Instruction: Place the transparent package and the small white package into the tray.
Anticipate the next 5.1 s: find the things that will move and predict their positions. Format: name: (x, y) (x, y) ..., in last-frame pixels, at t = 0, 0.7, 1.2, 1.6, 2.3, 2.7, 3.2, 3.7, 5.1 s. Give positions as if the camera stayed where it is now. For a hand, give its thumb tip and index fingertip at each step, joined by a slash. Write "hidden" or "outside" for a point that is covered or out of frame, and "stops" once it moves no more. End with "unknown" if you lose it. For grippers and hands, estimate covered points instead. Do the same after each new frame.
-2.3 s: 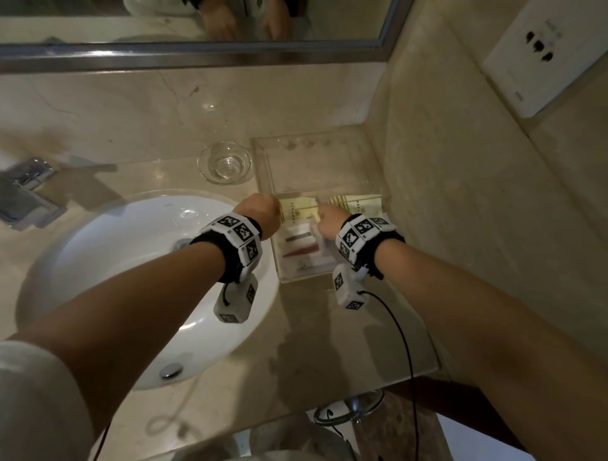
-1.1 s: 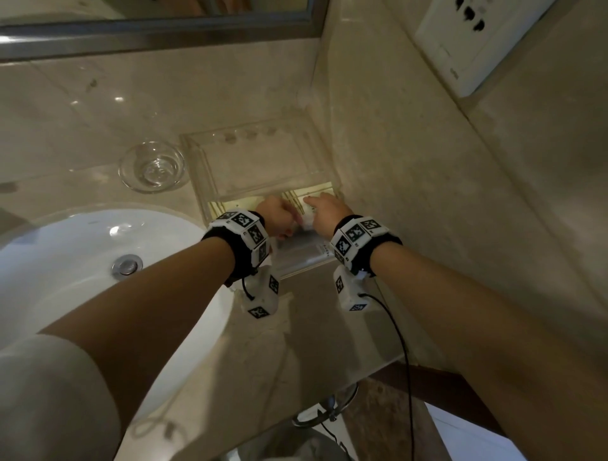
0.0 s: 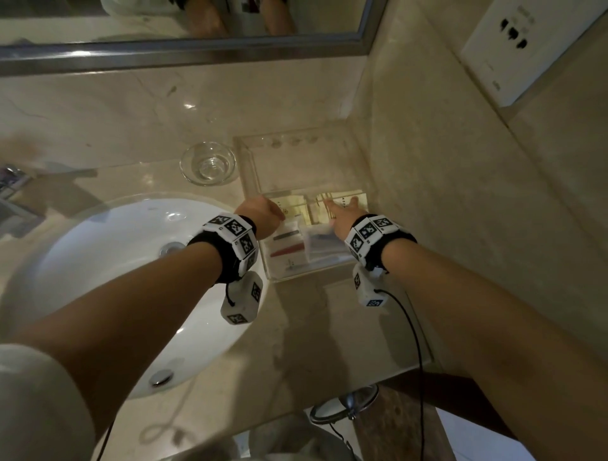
left hand: (272, 215)/(284, 216) (269, 214)/(282, 215) (275, 211)/(284, 214) (310, 219)/(325, 220) (318, 218)/(327, 216) (317, 216)/(321, 211) (317, 218)/(323, 227) (317, 215)/(321, 212) (323, 218)/(326, 221)
right hand: (345, 224)/(329, 201) (315, 223)/(312, 225) (320, 220)/(317, 222) (364, 207)/(352, 199) (355, 223)/(336, 202) (354, 231)/(339, 232) (357, 219)/(344, 219) (358, 221)/(345, 203) (339, 217)/(343, 209)

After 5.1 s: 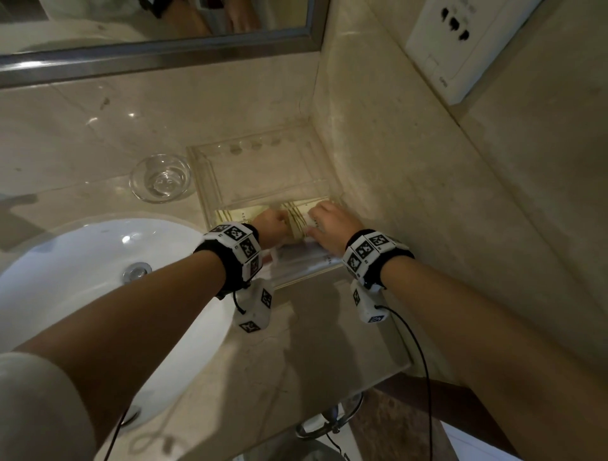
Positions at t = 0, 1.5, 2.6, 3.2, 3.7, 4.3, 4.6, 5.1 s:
transparent package with dark comb: (300, 252) (300, 252) (300, 252) (304, 238) (304, 239) stops
left hand: (288, 228)/(293, 230) (290, 228)/(296, 226) (291, 254)/(292, 242) (288, 244)/(293, 231) (291, 236)/(297, 226) (290, 234)/(289, 227) (299, 230)/(295, 226) (299, 233)/(295, 225)
right hand: (305, 225)/(311, 215) (326, 224)/(317, 216) (330, 245)/(324, 237) (322, 228)/(317, 226) (324, 229)/(320, 227) (322, 218)/(319, 220) (317, 227)/(306, 207) (316, 224)/(308, 208)

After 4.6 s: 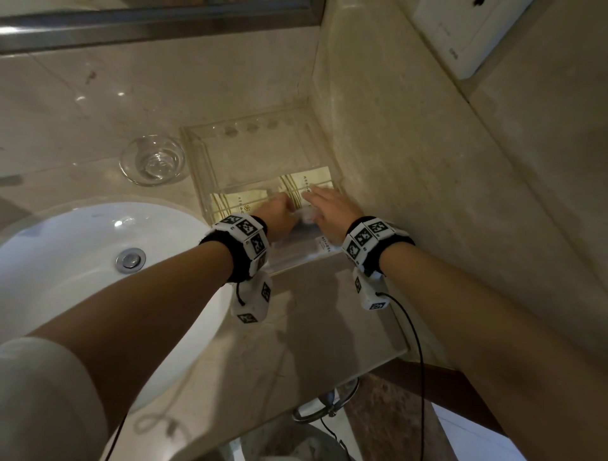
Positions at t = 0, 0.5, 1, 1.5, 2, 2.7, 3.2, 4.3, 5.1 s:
transparent package with dark comb: (304, 226) (306, 226) (296, 227) (288, 233) (283, 233) (302, 224) (300, 224) (298, 234) (301, 234)
small white package with red stripe: hidden hidden hidden hidden (252, 239) (249, 240) (246, 240) (237, 233) (237, 233)
left hand: (297, 215)/(293, 211) (297, 218)/(293, 210) (269, 215)/(278, 208) (261, 237)/(262, 225) (257, 246)/(244, 224) (233, 243)/(234, 214) (227, 233)/(231, 213) (273, 262)/(287, 243) (269, 249)/(285, 228)
right hand: (315, 212)/(304, 192) (314, 209)/(306, 193) (310, 202)/(305, 197) (303, 237)/(296, 222) (279, 235)/(267, 218) (273, 222)/(268, 211) (269, 225)/(264, 215) (311, 248)/(317, 248) (311, 247)/(301, 220)

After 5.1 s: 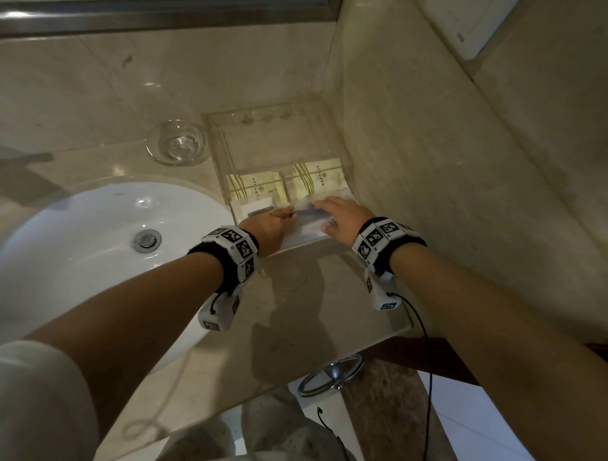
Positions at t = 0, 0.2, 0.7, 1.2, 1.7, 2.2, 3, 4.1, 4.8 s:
clear plastic drawer tray: (295, 208) (295, 208) (295, 208) (295, 208) (295, 208) (295, 208) (294, 209) (281, 164) (279, 157)
transparent package with dark comb: (313, 214) (311, 214) (300, 210) (298, 209) (299, 210) (303, 210) (287, 149) stops
left hand: (283, 226)/(299, 208) (289, 213)/(297, 201) (282, 215)/(294, 190) (284, 213)/(294, 188) (283, 212)/(288, 192) (279, 211)/(283, 197) (290, 256)/(293, 189) (264, 193)/(271, 161) (272, 183)/(270, 155)
right hand: (323, 226)/(313, 201) (323, 219)/(317, 200) (315, 203)/(289, 190) (317, 199)/(295, 190) (318, 201)/(295, 192) (325, 201)/(309, 192) (322, 235)/(300, 186) (308, 179)/(292, 156) (290, 179)/(290, 152)

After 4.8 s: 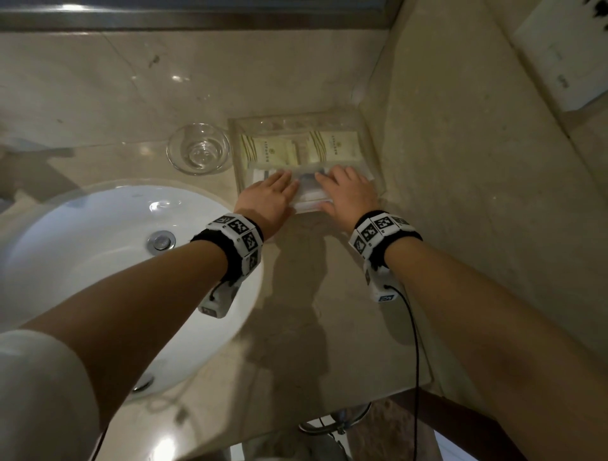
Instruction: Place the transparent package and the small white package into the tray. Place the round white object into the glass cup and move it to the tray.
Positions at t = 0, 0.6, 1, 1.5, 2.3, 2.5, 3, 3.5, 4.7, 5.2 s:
left hand: (295, 205)/(296, 173) (292, 206)/(295, 173) (277, 205)/(297, 173) (274, 204)/(295, 174) (80, 215)/(72, 205) outside outside outside (205, 152)/(200, 131) (206, 153)/(203, 136)
right hand: (315, 202)/(318, 171) (314, 203)/(319, 171) (324, 202)/(319, 169) (331, 194)/(322, 179) (169, 174)/(185, 165) (95, 175)/(114, 166) (68, 188)/(91, 181) (75, 192)/(95, 183) (277, 174)/(286, 170) (288, 191)/(294, 180)

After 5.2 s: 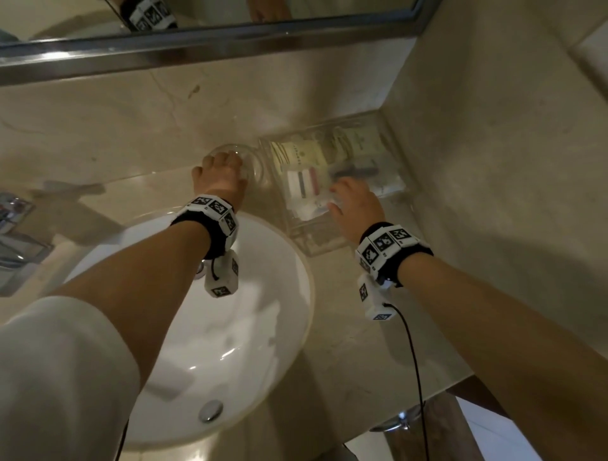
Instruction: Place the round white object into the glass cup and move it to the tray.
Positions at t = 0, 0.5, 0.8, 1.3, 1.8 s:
round white soap: hidden (233, 173) (226, 176) (286, 158) (338, 146)
shallow glass cup: (240, 164) (233, 170) (228, 175) (288, 157) (341, 145)
left hand: (242, 173)/(234, 156) (228, 194)/(198, 178) (215, 182)/(202, 179) (266, 165)/(262, 150) (323, 154)/(319, 140)
right hand: (331, 203)/(332, 191) (332, 206)/(332, 192) (326, 201)/(326, 186) (338, 175)/(337, 158) (376, 179)/(372, 163)

